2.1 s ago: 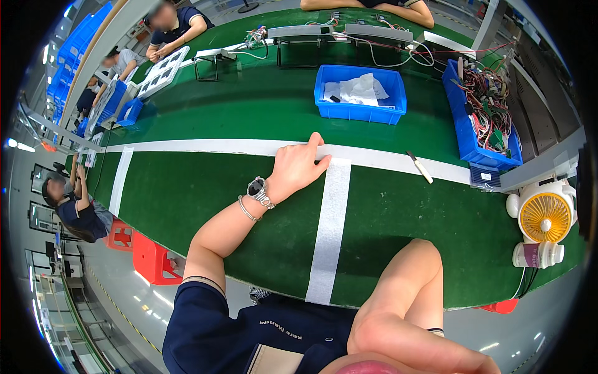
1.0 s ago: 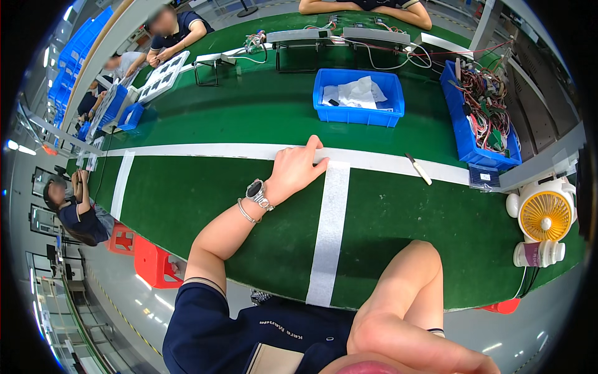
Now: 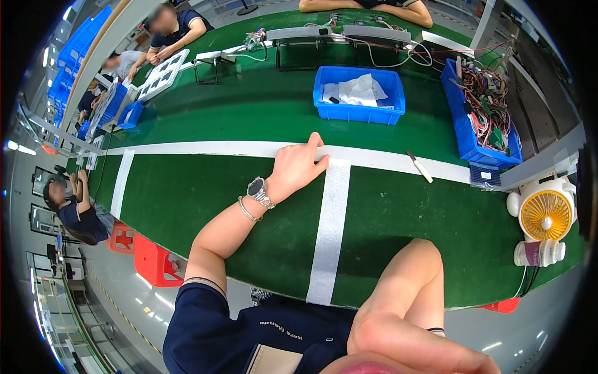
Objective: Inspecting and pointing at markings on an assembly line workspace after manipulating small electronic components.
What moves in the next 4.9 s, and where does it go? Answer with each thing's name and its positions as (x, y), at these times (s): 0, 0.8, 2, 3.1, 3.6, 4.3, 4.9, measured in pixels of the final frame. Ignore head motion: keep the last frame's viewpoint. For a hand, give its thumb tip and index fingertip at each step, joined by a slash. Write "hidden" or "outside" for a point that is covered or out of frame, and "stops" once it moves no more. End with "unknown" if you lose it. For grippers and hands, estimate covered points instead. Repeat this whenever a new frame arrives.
right hand: (459, 314)/(487, 357) (451, 311)/(489, 355) (475, 305)/(492, 329) (464, 307)/(497, 322) (468, 310)/(493, 315) (479, 308)/(499, 312) (494, 301)/(501, 312)

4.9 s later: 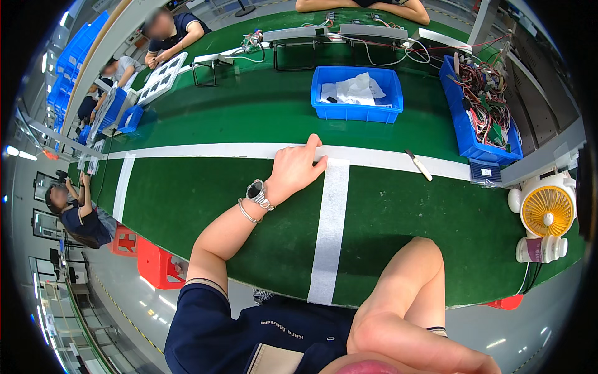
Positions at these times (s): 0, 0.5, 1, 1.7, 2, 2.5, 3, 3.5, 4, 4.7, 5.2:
left hand: (322, 159)/(313, 146) (319, 158)/(310, 147) (319, 158)/(309, 146) (324, 159)/(310, 147) (323, 158)/(311, 146) (323, 158)/(311, 147) (324, 158)/(313, 146) (322, 158)/(312, 146) (320, 158)/(309, 147) (320, 162)/(307, 164) (318, 161)/(305, 164)
right hand: (479, 298)/(491, 310) (460, 294)/(490, 307) (457, 298)/(491, 323) (460, 303)/(483, 337) (462, 309)/(491, 334) (463, 303)/(486, 337) (494, 305)/(486, 353) (477, 301)/(492, 334) (454, 287)/(481, 314) (426, 298)/(476, 346) (439, 297)/(489, 346)

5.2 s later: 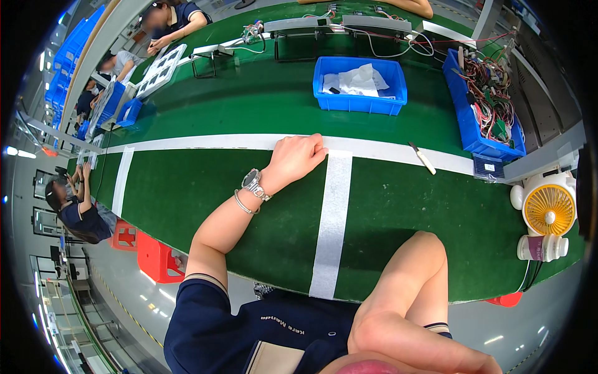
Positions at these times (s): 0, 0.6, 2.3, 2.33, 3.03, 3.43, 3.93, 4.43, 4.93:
right hand: (470, 304)/(504, 348) (474, 292)/(505, 337) (483, 306)/(511, 343) (500, 304)/(516, 342) (467, 307)/(504, 335) (469, 312)/(498, 346) (469, 319)/(500, 354) (471, 309)/(505, 350) (471, 319)/(511, 350)

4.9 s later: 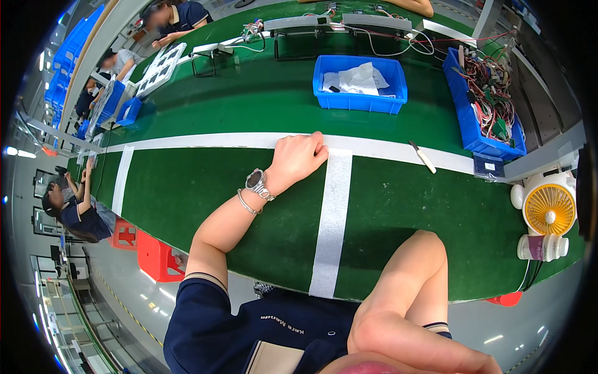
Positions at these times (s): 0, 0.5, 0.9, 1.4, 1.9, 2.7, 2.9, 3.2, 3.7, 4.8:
left hand: (323, 148)/(312, 151) (325, 150)/(312, 152) (327, 150)/(313, 151) (324, 151)/(311, 152) (328, 152)/(314, 147) (328, 153)/(328, 136) (324, 158)/(329, 137) (315, 177)/(327, 149) (319, 181)/(330, 155) (326, 178)/(348, 156)
right hand: (470, 317)/(511, 348) (459, 317)/(498, 350) (456, 307)/(492, 354) (455, 297)/(506, 342) (472, 306)/(503, 342) (477, 298)/(497, 348) (490, 300)/(467, 352) (471, 285)/(498, 334) (488, 273)/(489, 322) (477, 284)/(504, 343)

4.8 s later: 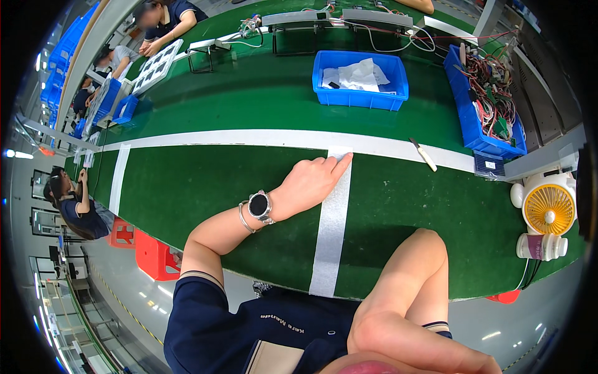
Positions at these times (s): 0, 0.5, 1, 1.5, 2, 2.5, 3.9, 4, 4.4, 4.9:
right hand: (482, 290)/(507, 347) (480, 285)/(512, 346) (478, 298)/(504, 358) (478, 273)/(505, 322) (464, 285)/(495, 338) (470, 281)/(506, 349) (465, 285)/(509, 337) (458, 297)/(499, 346) (463, 301)/(501, 346) (471, 297)/(504, 340)

